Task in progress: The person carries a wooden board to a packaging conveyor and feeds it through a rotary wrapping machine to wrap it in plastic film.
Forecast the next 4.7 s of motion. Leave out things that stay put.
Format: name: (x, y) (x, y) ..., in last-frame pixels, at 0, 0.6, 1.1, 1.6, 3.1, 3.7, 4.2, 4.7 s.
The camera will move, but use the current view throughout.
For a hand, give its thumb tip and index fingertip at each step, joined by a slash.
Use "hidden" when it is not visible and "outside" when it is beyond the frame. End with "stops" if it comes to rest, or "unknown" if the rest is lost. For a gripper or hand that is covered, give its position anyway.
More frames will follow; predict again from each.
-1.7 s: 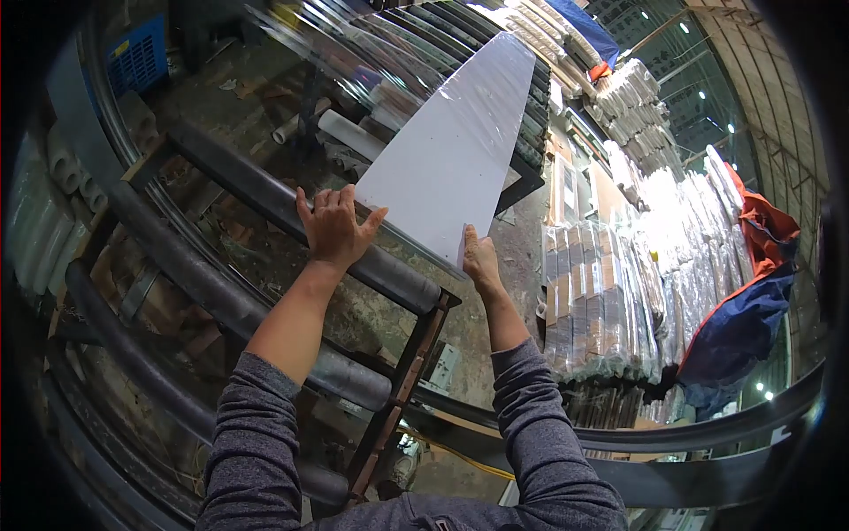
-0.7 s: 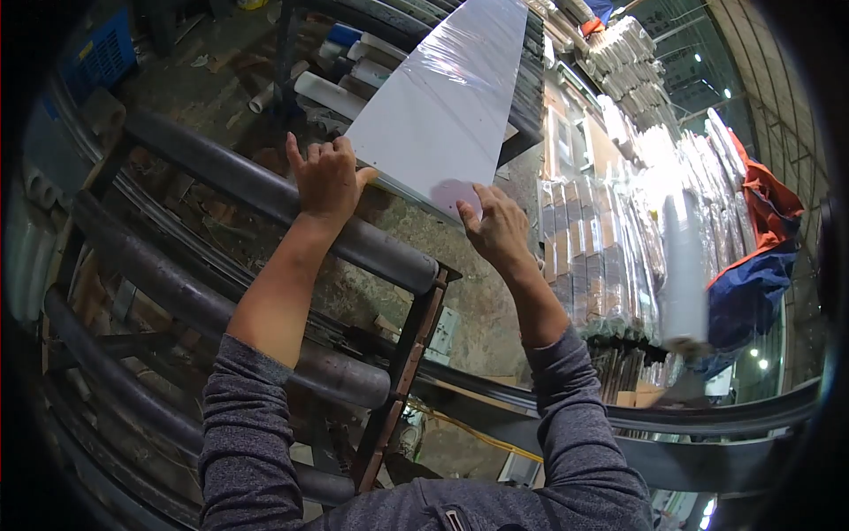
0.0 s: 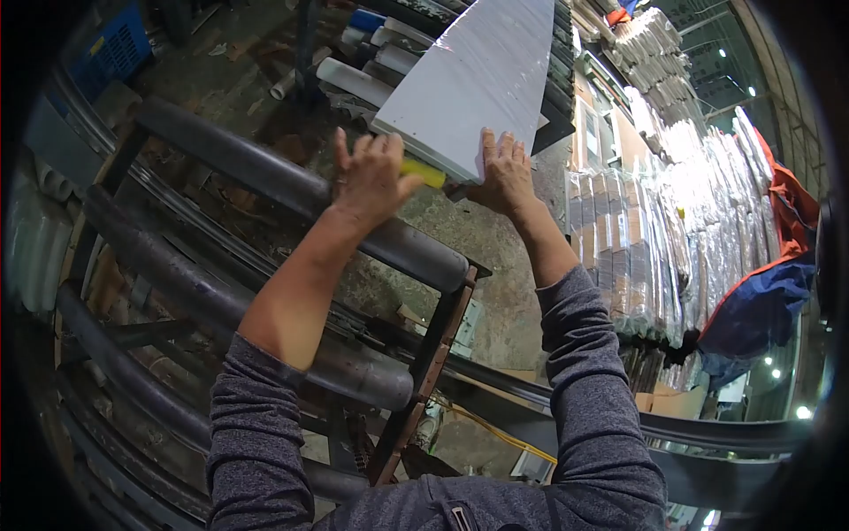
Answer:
long white wooden board: (480, 69) (482, 60) (487, 58) (485, 47) (486, 35) (467, 48) (511, 40) (556, 52)
left hand: (416, 179)/(394, 150) (438, 225)/(410, 218) (452, 246)/(414, 224) (453, 281)/(419, 233) (456, 273)/(419, 242) (459, 271)/(421, 238) (460, 267)/(425, 236) (443, 246)/(429, 212)
right hand: (473, 190)/(491, 130) (477, 177)/(496, 116) (479, 164)/(499, 105) (427, 124)/(437, 88) (453, 111)/(458, 68) outside (502, 131)/(523, 98) (495, 334)/(504, 304)

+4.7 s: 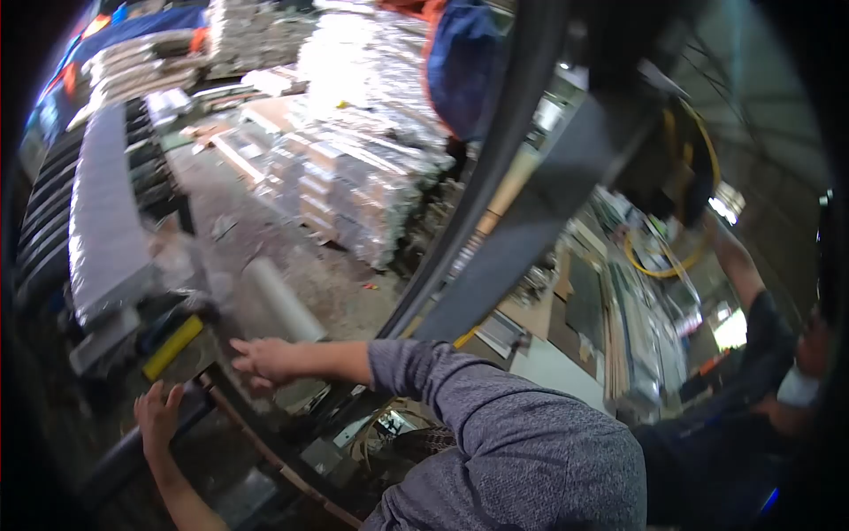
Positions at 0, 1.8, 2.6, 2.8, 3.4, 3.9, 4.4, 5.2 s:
left hand: (177, 393)/(158, 385) (190, 364)/(177, 377) (187, 361)/(177, 376) (185, 360)/(176, 376) (172, 366)/(166, 381) (160, 380)/(153, 380) stops
right hand: (259, 385)/(240, 366) (465, 412)/(466, 413) (467, 420)/(466, 420) (461, 419)/(462, 420) (468, 421)/(467, 421) (459, 425)/(459, 422) stops

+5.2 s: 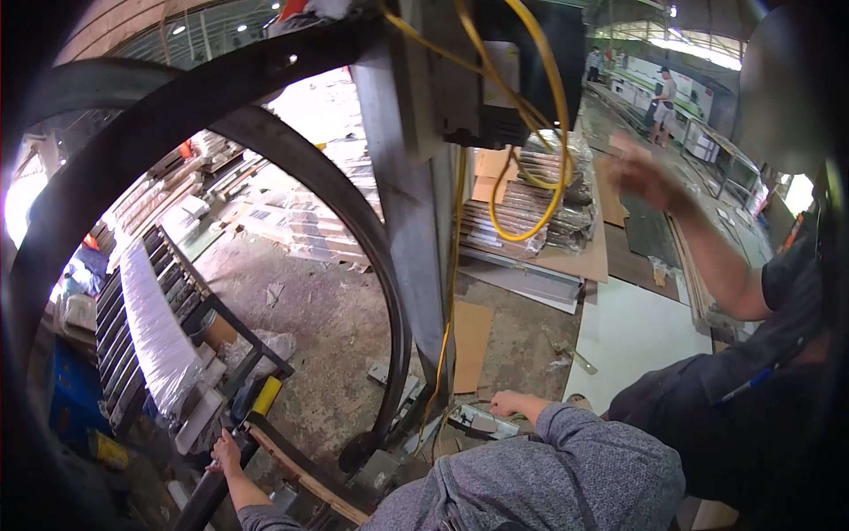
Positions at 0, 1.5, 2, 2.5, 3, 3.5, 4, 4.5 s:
left hand: (226, 432)/(225, 437) (245, 416)/(239, 425) (252, 416)/(245, 425) (256, 417)/(248, 425) (260, 419)/(252, 427) (263, 422)/(255, 429) (267, 424)/(258, 432) (270, 429)/(261, 437)

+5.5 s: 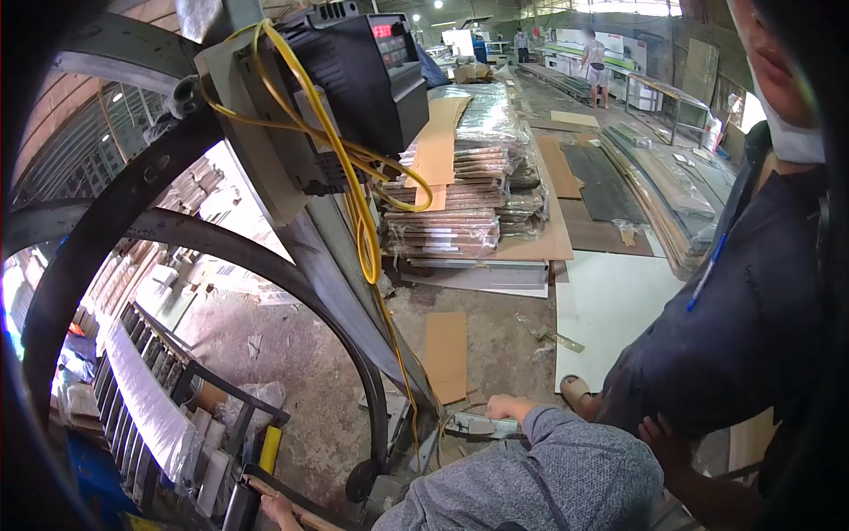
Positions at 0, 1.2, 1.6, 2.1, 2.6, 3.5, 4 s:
left hand: (278, 495)/(271, 498) (277, 495)/(271, 498) (275, 497)/(270, 500) (306, 509)/(276, 506) (298, 512)/(277, 509) (476, 365)/(464, 365) (437, 295)/(431, 296)
right hand: (485, 416)/(492, 414) (479, 423)/(485, 422) (484, 421)/(490, 419) (515, 403)/(522, 401) (525, 395)/(528, 397) (491, 319)/(494, 323) (534, 274)/(538, 277)

